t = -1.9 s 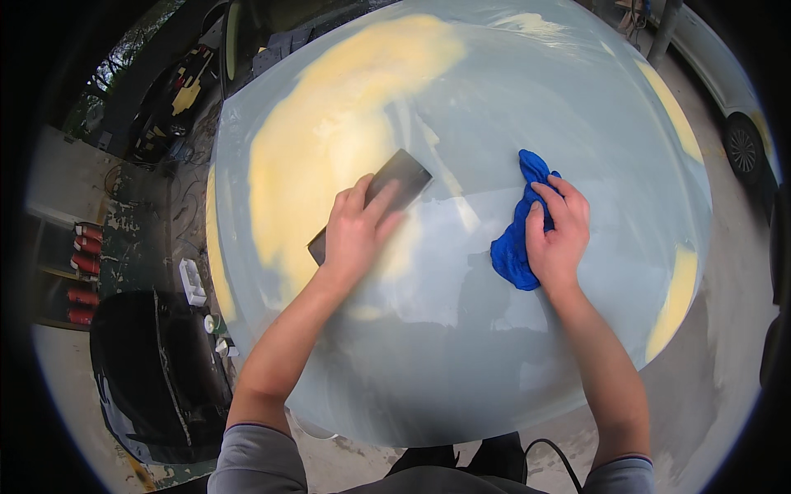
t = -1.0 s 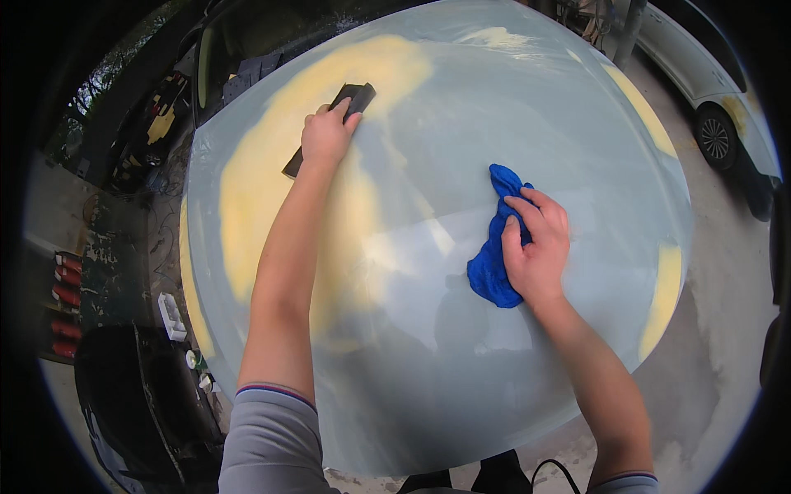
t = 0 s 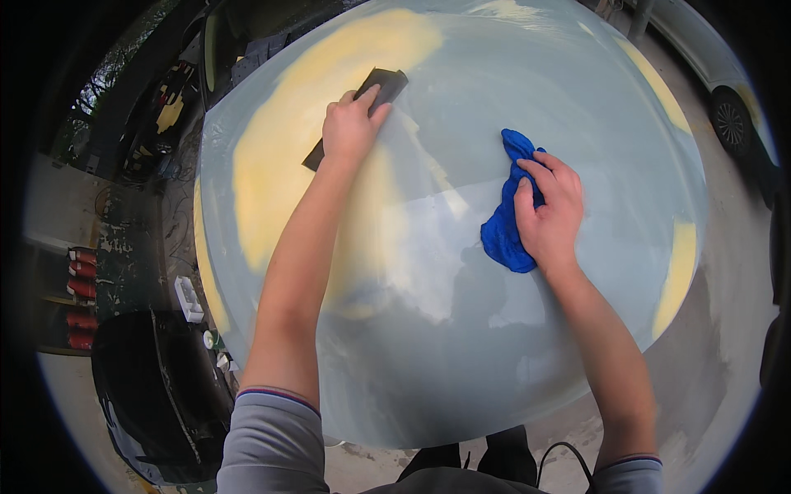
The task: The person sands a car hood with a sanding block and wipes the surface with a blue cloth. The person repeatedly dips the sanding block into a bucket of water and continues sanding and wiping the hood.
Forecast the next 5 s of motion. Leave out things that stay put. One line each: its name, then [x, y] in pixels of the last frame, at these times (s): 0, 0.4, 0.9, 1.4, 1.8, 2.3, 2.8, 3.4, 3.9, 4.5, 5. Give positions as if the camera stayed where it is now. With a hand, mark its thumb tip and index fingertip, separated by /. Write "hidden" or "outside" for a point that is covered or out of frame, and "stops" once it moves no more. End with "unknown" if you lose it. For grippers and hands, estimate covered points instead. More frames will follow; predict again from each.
black sanding block: [356, 119] [403, 194] [413, 214] [412, 218] [409, 164] [413, 161] [373, 124] [375, 139] [368, 127] [401, 161] [368, 125]
blue cloth: [512, 205] [532, 205] [533, 204] [533, 204] [531, 202] [529, 203] [521, 204] [532, 202] [523, 202] [530, 203] [516, 205]
left hand: [395, 121]/[385, 99] [428, 189]/[422, 156] [440, 211]/[440, 177] [439, 210]/[439, 176] [437, 165]/[429, 134] [444, 164]/[436, 133] [404, 123]/[396, 100] [395, 136]/[387, 111] [393, 125]/[385, 100] [423, 164]/[416, 134] [405, 123]/[396, 100]
right hand: [530, 183]/[527, 165] [544, 185]/[542, 167] [549, 187]/[548, 168] [549, 188]/[546, 169] [543, 186]/[542, 167] [542, 185]/[540, 166] [536, 186]/[533, 167] [543, 187]/[540, 167] [538, 181]/[535, 162] stops

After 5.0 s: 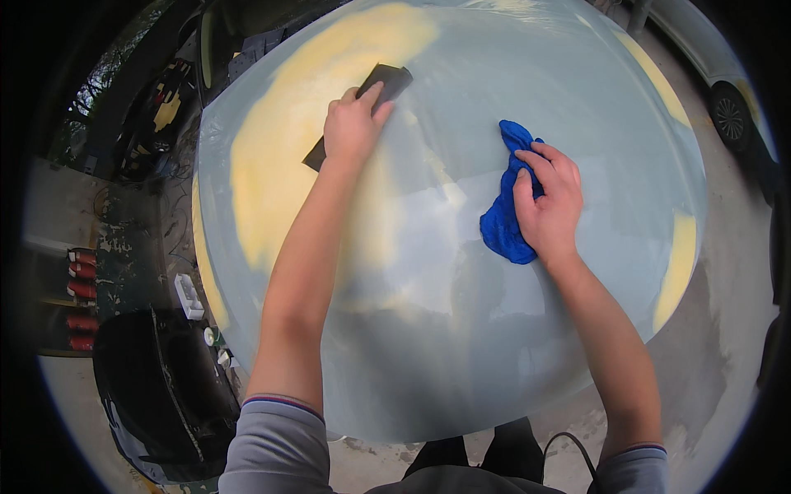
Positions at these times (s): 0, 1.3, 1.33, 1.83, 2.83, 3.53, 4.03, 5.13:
black sanding block: [357, 117] [396, 202] [393, 212] [403, 257] [346, 169] [346, 196] [353, 193] [343, 261]
blue cloth: [510, 196] [538, 196] [533, 197] [529, 196] [522, 193] [530, 194] [532, 193] [287, 144]
left hand: [395, 114]/[385, 91] [413, 194]/[410, 162] [418, 222]/[420, 189] [431, 269]/[433, 234] [377, 168]/[368, 140] [371, 194]/[361, 166] [380, 186]/[369, 160] [375, 256]/[360, 228]
right hand: [530, 176]/[526, 157] [544, 180]/[543, 161] [546, 181]/[546, 162] [542, 177]/[540, 159] [535, 168]/[532, 150] [548, 171]/[545, 153] [544, 168]/[545, 149] [265, 136]/[272, 107]

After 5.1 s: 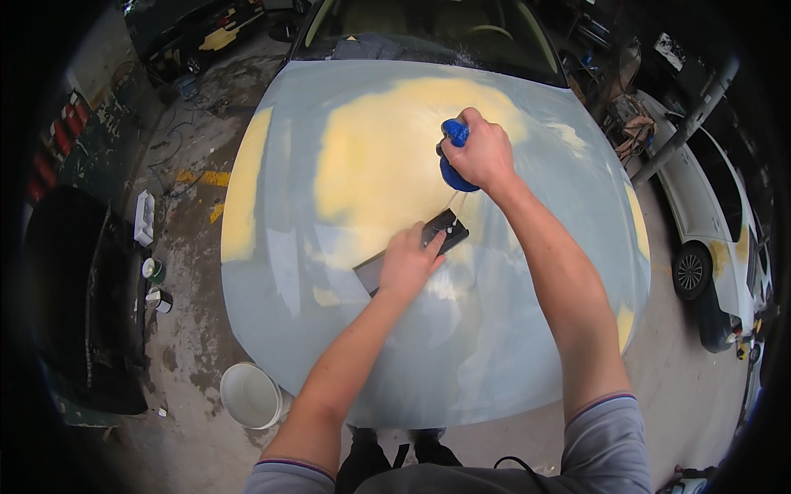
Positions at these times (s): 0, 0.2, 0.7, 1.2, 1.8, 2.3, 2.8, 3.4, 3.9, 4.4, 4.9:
black sanding block: [410, 252] [414, 249] [397, 139] [438, 190] [443, 193] [430, 234] [420, 248] [418, 239] [414, 261] [402, 271] [392, 264]
blue cloth: [456, 157] [460, 152] [531, 244] [544, 251] stops
left hand: [437, 258]/[441, 234] [439, 254]/[443, 230] [424, 138]/[420, 122] [456, 198]/[462, 179] [459, 203]/[466, 183] [444, 246]/[455, 224] [435, 259]/[445, 236] [434, 252]/[443, 229] [428, 272]/[441, 248] [418, 285]/[429, 260] [408, 278]/[414, 254]
right hand: [450, 143]/[459, 129] [456, 137]/[468, 128] [520, 248]/[533, 239] [530, 257]/[544, 246] [530, 253]/[543, 244] [530, 253]/[543, 244] [532, 253]/[546, 243] stops

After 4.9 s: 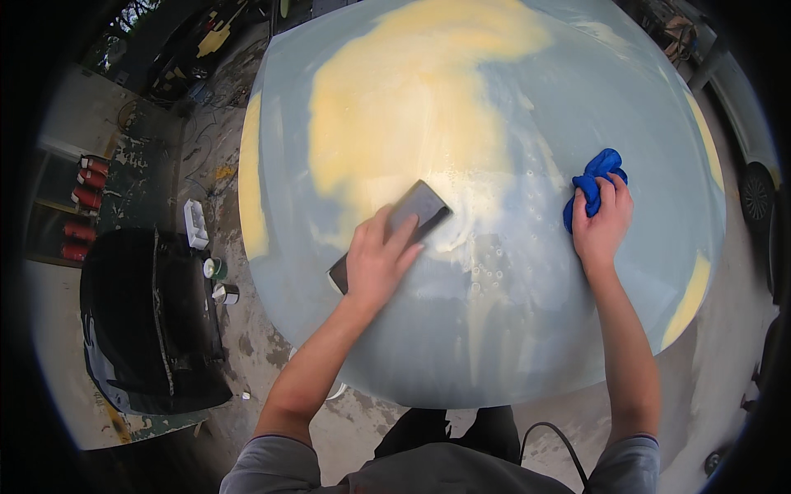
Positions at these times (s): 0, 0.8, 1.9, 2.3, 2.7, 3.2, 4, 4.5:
black sanding block: [391, 238] [401, 107] [407, 117] [410, 242] [414, 143] [413, 79] [467, 212] [465, 112]
blue cloth: [593, 186] [582, 183] [587, 185] [591, 187] [591, 185] [575, 182] [589, 184] [588, 184]
left hand: [416, 250]/[414, 221] [432, 104]/[426, 80] [435, 119]/[431, 93] [433, 240]/[437, 210] [442, 149]/[440, 121] [448, 82]/[442, 62] [490, 229]/[503, 197] [494, 119]/[494, 95]
right hand: [583, 193]/[597, 179] [568, 188]/[582, 174] [572, 195]/[587, 180] [577, 195]/[591, 181] [577, 193]/[591, 179] [559, 196]/[573, 179] [572, 195]/[587, 179] [569, 197]/[584, 181]

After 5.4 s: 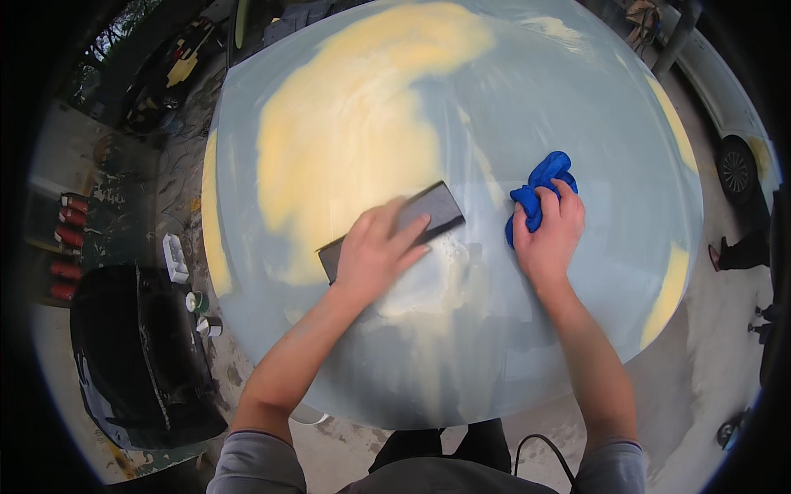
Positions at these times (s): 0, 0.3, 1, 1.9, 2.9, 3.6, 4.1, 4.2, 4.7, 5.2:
black sanding block: [391, 233] [380, 174] [363, 229] [338, 119] [281, 459] outside outside [320, 487] [241, 434] [259, 429]
blue cloth: [539, 195] [537, 192] [544, 193] [528, 197] [315, 398] [328, 389] [333, 396] [314, 399] [174, 313] [266, 195]
left hand: [421, 237]/[425, 206] [411, 179]/[409, 149] [389, 239]/[387, 208] [366, 112]/[360, 91] [273, 450]/[268, 448] outside outside/[329, 493] [318, 485]/[320, 482] [238, 429]/[240, 423] [258, 438]/[260, 435]
right hand: [524, 206]/[538, 189] [522, 201]/[535, 184] [529, 202]/[544, 186] [512, 212]/[525, 194] [297, 395]/[306, 370] [329, 391]/[330, 386] [331, 396]/[336, 395] [313, 400]/[318, 397] [199, 316]/[202, 303] [275, 239]/[268, 210]

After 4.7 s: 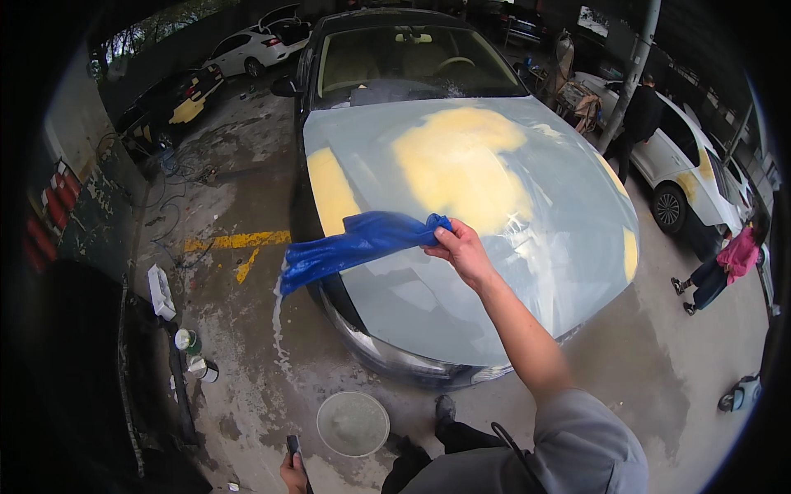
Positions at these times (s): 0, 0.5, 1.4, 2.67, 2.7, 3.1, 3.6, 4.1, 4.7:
black sanding block: [298, 462] [322, 454] hidden hidden hidden outside outside outside [437, 300]
blue cloth: [361, 245] [426, 192] [497, 146] [460, 208] [453, 212] [461, 267] [581, 231] [581, 225] [450, 226]
left hand: [297, 453]/[294, 450] [325, 463]/[320, 463] [352, 396]/[345, 400] outside outside [415, 488]/[401, 486] [425, 484]/[412, 482] [358, 491]/[361, 486] [409, 288]/[432, 271]
right hand: [436, 228]/[427, 226] [427, 223]/[423, 203] [498, 152]/[500, 145] [440, 224]/[436, 210] [431, 230]/[427, 217] [461, 283]/[453, 270] [584, 237]/[585, 225] [568, 224]/[576, 216] [433, 246]/[426, 231]

